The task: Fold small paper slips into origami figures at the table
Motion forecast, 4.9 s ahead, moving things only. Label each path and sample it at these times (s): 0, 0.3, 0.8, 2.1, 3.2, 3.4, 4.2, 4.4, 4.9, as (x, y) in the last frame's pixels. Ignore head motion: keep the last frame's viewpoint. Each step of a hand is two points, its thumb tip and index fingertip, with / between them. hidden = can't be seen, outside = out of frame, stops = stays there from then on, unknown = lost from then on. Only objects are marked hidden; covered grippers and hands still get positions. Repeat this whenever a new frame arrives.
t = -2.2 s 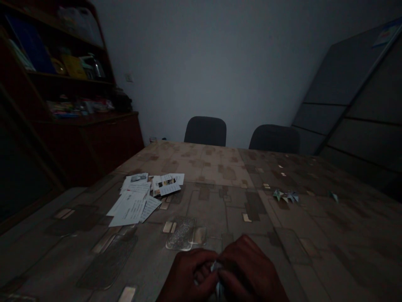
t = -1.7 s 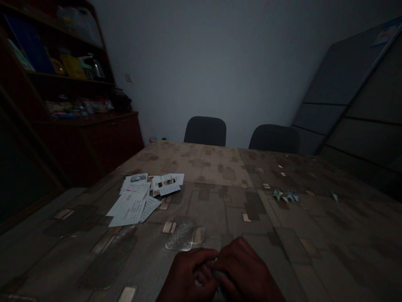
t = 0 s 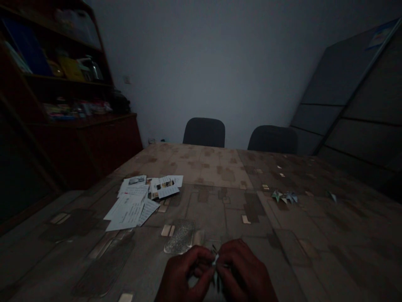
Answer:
small folded paper slip: (216, 267) (216, 266) (215, 268) (211, 276) (216, 276) (217, 279) (213, 276) (214, 275) (218, 282)
left hand: (208, 272)/(214, 272) (207, 270)/(213, 273) (209, 265)/(212, 274) (213, 260)/(208, 267) (213, 266)/(212, 278) (212, 267)/(214, 278) (217, 256)/(208, 274) (218, 259)/(209, 275) (217, 270)/(214, 284)

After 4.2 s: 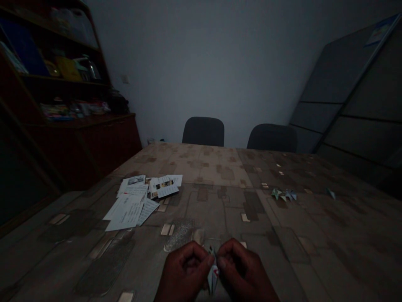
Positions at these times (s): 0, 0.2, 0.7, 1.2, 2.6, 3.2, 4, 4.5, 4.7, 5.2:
small folded paper slip: (213, 273) (214, 273) (218, 280) (216, 273) (215, 269) (215, 261) (215, 258) (215, 266) (217, 268) (216, 262)
left hand: (217, 255)/(208, 272) (218, 258)/(209, 273) (216, 268)/(214, 282) (217, 261)/(210, 274) (217, 257)/(208, 274) (214, 266)/(206, 266) (216, 268)/(212, 260) (209, 270)/(215, 275) (207, 269)/(216, 272) (212, 265)/(211, 277)
right hand: (216, 259)/(219, 268) (217, 260)/(219, 266) (227, 263)/(224, 270) (221, 257)/(219, 264) (219, 262)/(222, 265) (217, 268)/(217, 260) (224, 267)/(222, 259) (223, 266)/(222, 274) (224, 263)/(223, 275) (225, 268)/(226, 273)

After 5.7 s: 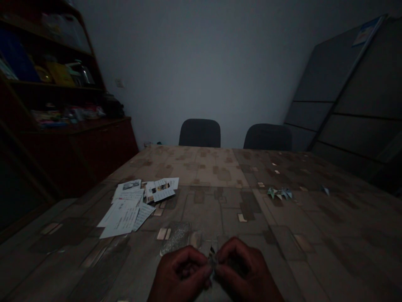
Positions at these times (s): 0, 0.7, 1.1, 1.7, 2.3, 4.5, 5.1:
small folded paper slip: (212, 264) (211, 263) (212, 266) (212, 272) (213, 264) (216, 276) (214, 262)
left hand: (211, 266)/(206, 274) (214, 261)/(206, 268) (210, 265)/(208, 269) (209, 275)/(206, 289) (209, 265)/(202, 276) (210, 275)/(208, 286) (215, 262)/(202, 271)

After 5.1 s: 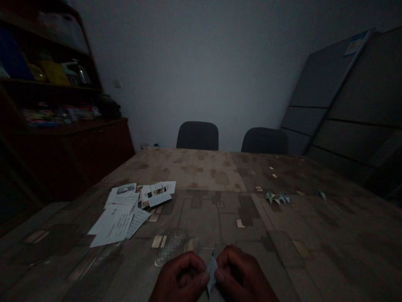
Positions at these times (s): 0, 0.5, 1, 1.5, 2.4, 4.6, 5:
small folded paper slip: (212, 272) (212, 269) (210, 267) (208, 274) (202, 271) (202, 276) (202, 269)
left hand: (213, 273)/(199, 282) (216, 278)/(205, 283) (211, 277)/(199, 282) (212, 270)/(200, 276) (195, 274)/(195, 278) unknown
right hand: (216, 274)/(220, 280) (215, 265)/(221, 275) (214, 279)/(219, 283) (214, 286)/(217, 286) (220, 267)/(215, 273) (201, 264)/(203, 262) (204, 261)/(203, 260)

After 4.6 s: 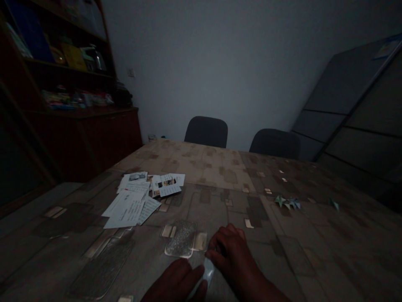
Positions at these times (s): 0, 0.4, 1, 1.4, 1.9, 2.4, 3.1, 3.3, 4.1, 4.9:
small folded paper slip: (208, 269) (208, 263) (208, 266) (208, 266) (208, 263) (207, 266) (211, 273) (211, 275) stops
right hand: (207, 257)/(210, 256) (210, 255)/(210, 255) (210, 250)/(210, 252) (211, 252)/(211, 251) (211, 247)/(212, 251) (213, 258)/(211, 253) (216, 272)/(213, 264) (215, 274)/(213, 266) (208, 258)/(210, 257) (206, 264)/(209, 261)

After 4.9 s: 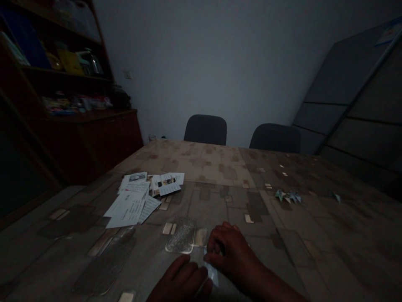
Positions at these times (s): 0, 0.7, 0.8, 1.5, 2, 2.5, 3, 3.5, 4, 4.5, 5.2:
small folded paper slip: (212, 272) (212, 273) (211, 270) (211, 267) (211, 265) (210, 263) (211, 252) (212, 258) (218, 252) (207, 250) (209, 258)
left hand: (204, 278)/(207, 285) (205, 279)/(208, 285) (205, 280)/(209, 286) (208, 280)/(211, 284) (210, 284)/(213, 288) (184, 253)/(196, 256) (210, 253)/(205, 254) (211, 239)/(206, 259) (210, 247)/(207, 253) (200, 240)/(191, 253) (204, 245)/(197, 258)
right hand: (207, 258)/(210, 255) (204, 257)/(207, 252) (205, 252)/(208, 251) (212, 257)/(209, 250) (212, 247)/(212, 250) (222, 280)/(216, 260) (217, 257)/(224, 258) (215, 257)/(222, 263) (226, 248)/(227, 256) (214, 259)/(220, 256) (215, 278)/(211, 261)

